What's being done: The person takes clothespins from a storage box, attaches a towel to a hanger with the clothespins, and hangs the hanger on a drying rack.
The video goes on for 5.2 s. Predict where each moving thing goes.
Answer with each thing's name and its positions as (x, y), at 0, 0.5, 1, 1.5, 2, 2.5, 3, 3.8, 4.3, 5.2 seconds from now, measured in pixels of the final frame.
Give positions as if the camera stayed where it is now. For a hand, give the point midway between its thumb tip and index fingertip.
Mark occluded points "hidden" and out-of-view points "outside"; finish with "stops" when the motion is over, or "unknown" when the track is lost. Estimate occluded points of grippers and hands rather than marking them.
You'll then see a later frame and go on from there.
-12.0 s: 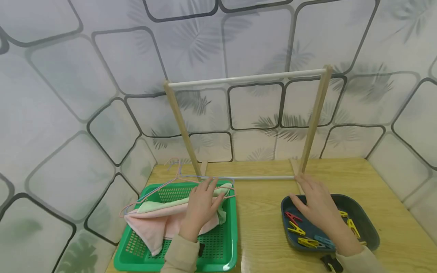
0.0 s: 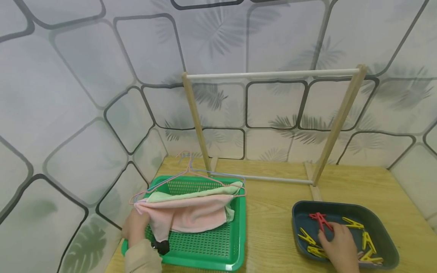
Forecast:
pink wire hanger: (188, 171) (188, 171) (188, 171) (188, 171) (188, 171) (188, 171) (188, 171) (184, 171) (184, 170) (197, 163)
pink towel: hidden hidden (187, 213) (188, 213) (191, 213) (191, 213) (191, 213) (190, 213) (187, 209) (189, 202)

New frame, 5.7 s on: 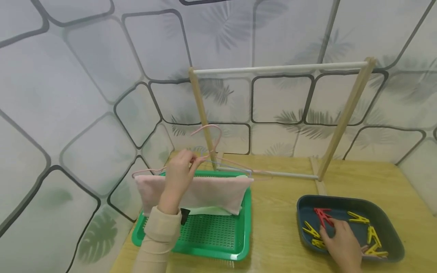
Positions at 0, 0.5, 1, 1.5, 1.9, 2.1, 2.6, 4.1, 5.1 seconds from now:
pink wire hanger: (213, 154) (223, 148) (232, 138) (244, 137) (245, 139) (245, 139) (247, 141) (258, 153) (256, 153)
pink towel: (199, 193) (203, 187) (222, 181) (239, 187) (239, 187) (239, 187) (241, 188) (245, 188) (245, 191)
red clothespin: (324, 218) (324, 218) (327, 216) (334, 208) (341, 197) (341, 189) (333, 182) (314, 181) (313, 184)
left hand: (201, 160) (208, 153) (218, 147) (230, 147) (231, 148) (231, 148) (232, 149) (240, 158) (240, 161)
right hand: (323, 223) (324, 225) (328, 222) (336, 212) (348, 203) (349, 197) (342, 187) (319, 182) (311, 183)

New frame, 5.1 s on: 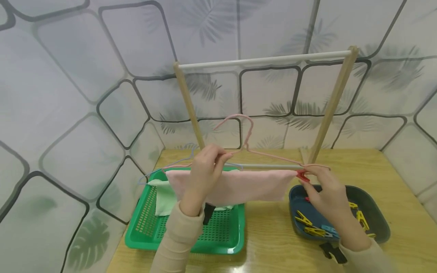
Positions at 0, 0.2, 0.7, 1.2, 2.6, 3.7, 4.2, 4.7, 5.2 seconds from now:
pink wire hanger: (244, 148) (244, 147) (243, 146) (241, 147) (235, 147) (237, 149) (236, 149) (232, 148) (229, 149)
red clothespin: (302, 175) (304, 177) (306, 178) (310, 178) (314, 174) (311, 173) stops
left hand: (229, 156) (228, 155) (228, 155) (224, 154) (221, 155) (222, 158) (222, 157) (219, 156) (215, 158)
right hand: (300, 175) (300, 175) (302, 177) (307, 177) (320, 177) (314, 175) stops

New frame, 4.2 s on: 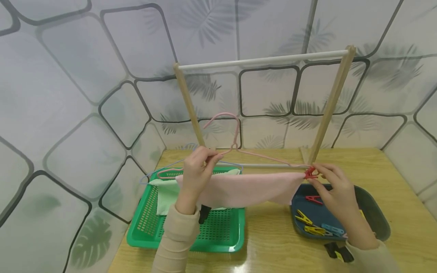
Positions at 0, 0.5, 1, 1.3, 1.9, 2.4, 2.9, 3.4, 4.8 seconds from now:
pink wire hanger: (235, 148) (231, 147) (229, 148) (228, 148) (230, 149) (229, 149) (217, 147) (197, 146) (151, 161)
pink towel: (240, 190) (239, 190) (239, 189) (240, 190) (241, 192) (240, 193) (233, 189) (222, 188) (191, 196)
red clothespin: (311, 173) (308, 174) (308, 174) (310, 174) (311, 176) (311, 176) (300, 168) (279, 162) (237, 163)
left hand: (221, 156) (218, 155) (215, 157) (214, 158) (216, 159) (216, 158) (207, 156) (186, 157) (144, 172)
right hand: (308, 173) (311, 176) (311, 176) (309, 175) (308, 177) (307, 177) (313, 179) (317, 186) (320, 206)

